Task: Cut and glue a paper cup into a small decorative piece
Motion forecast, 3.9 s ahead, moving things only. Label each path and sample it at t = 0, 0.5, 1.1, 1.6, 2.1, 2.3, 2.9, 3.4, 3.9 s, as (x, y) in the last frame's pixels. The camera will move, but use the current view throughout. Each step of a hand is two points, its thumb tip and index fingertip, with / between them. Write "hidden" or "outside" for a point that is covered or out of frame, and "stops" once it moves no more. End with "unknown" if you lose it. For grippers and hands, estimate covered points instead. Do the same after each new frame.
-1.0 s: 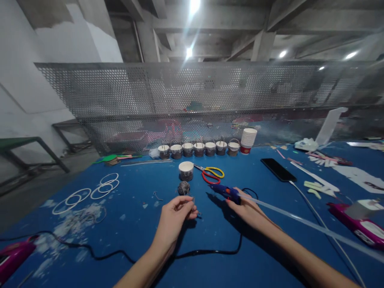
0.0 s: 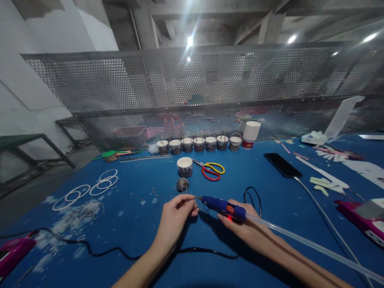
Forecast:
blue hot glue gun: (226, 209) (225, 211) (224, 212) (224, 211) (230, 196) (229, 191) (230, 198) stops
right hand: (219, 214)/(230, 222) (219, 216)/(229, 224) (219, 217)/(229, 224) (219, 217)/(230, 225) (224, 203)/(227, 215) (224, 194)/(224, 198) (235, 220)/(238, 225) (190, 208)/(187, 207) (191, 207)/(189, 211)

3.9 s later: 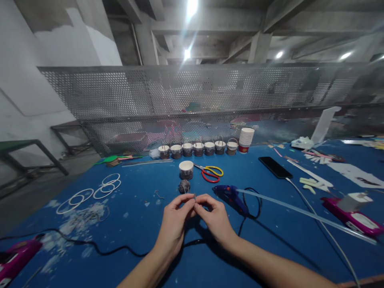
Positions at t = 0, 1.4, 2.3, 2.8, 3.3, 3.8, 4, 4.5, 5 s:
left hand: (197, 200)/(194, 197) (197, 202)/(197, 205) (195, 202)/(196, 206) (194, 202)/(195, 200) (194, 200)/(196, 196) (196, 201)/(195, 199) (197, 202)/(196, 202) (197, 205)/(199, 205) (199, 207)/(202, 208)
right hand: (194, 205)/(193, 208) (197, 207)/(198, 210) (199, 206)/(200, 208) (200, 205)/(200, 207) (199, 205)/(200, 207) (199, 205)/(200, 206) (199, 204)/(201, 202) (199, 201)/(197, 198) (199, 203)/(203, 203)

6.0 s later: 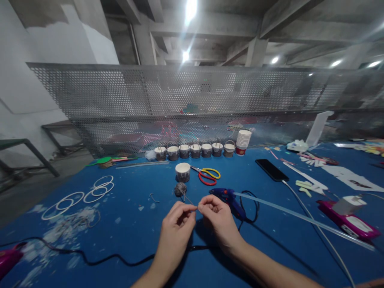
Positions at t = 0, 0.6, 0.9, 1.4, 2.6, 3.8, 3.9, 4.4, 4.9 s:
gray twine strand: (197, 208) (197, 204) (195, 203) (194, 206) (194, 206) (194, 207) (194, 206) (193, 205) (188, 208)
left hand: (195, 212)/(199, 214) (193, 211)/(196, 208) (191, 209)/(194, 205) (191, 207)/(197, 210) (192, 208)/(194, 212) (194, 206)/(194, 212) (194, 206)/(194, 212) (190, 201)/(189, 204) (190, 203)/(185, 208)
right hand: (197, 205)/(201, 208) (201, 205)/(197, 203) (198, 207)/(199, 210) (197, 212)/(195, 214) (196, 214)/(194, 217) (197, 214)/(194, 218) (197, 215)/(195, 218) (199, 214)/(197, 220) (204, 221)/(201, 224)

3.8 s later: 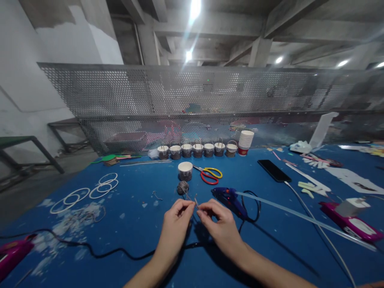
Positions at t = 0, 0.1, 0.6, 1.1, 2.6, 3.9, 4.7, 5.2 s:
blue hot glue gun: (229, 198) (229, 198) (229, 198) (229, 198) (229, 198) (228, 217) stops
left hand: (196, 204)/(197, 209) (197, 203)/(196, 209) (193, 198)/(191, 202) (193, 200)/(188, 205) (200, 209)/(196, 214) (196, 202)/(194, 210) (200, 206)/(199, 214) (200, 207)/(198, 214)
right hand: (199, 212)/(196, 215) (200, 212)/(197, 215) (201, 211)/(199, 217) (206, 218)/(203, 221) (242, 215)/(245, 218) (222, 221)/(227, 230) (221, 223)/(233, 230) (221, 223)/(235, 230)

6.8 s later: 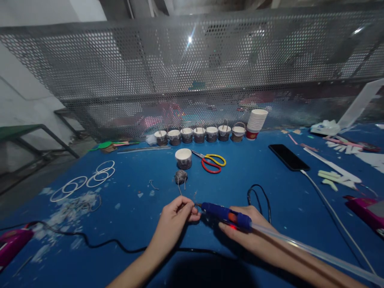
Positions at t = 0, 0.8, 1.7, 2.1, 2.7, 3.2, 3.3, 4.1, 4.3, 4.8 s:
blue hot glue gun: (227, 215) (227, 215) (225, 214) (224, 217) (232, 190) (227, 188) (230, 191) (228, 196) stops
gray twine strand: (194, 204) (194, 204) (195, 203) (194, 202) (191, 197) (188, 199) (187, 199) (189, 207) stops
left hand: (196, 202)/(194, 209) (196, 202)/(195, 208) (196, 201)/(195, 208) (197, 202)/(195, 208) (193, 198)/(191, 204) (191, 200)/(190, 205) (189, 200)/(188, 205) (189, 204)/(189, 209) stops
right hand: (221, 222)/(236, 233) (222, 222)/(235, 233) (222, 222)/(234, 230) (221, 224)/(234, 233) (225, 196)/(228, 210) (225, 194)/(227, 192) (234, 202)/(237, 197) (192, 212)/(193, 217) stops

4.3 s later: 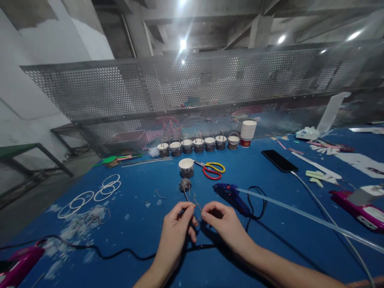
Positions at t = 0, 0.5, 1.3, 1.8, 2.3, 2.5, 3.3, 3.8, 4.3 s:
left hand: (195, 205)/(196, 210) (196, 206)/(195, 211) (196, 207)/(196, 214) (197, 209)/(195, 214) (199, 210)/(197, 216) (200, 211)/(197, 217) (197, 208)/(197, 213) (198, 209)/(196, 211) (202, 209)/(201, 212)
right hand: (200, 213)/(202, 218) (200, 215)/(202, 219) (199, 216)/(202, 219) (198, 218)/(201, 220) (199, 217)/(202, 220) (198, 217)/(201, 219) (199, 217)/(202, 220) (215, 228)/(216, 227) (223, 216)/(220, 217)

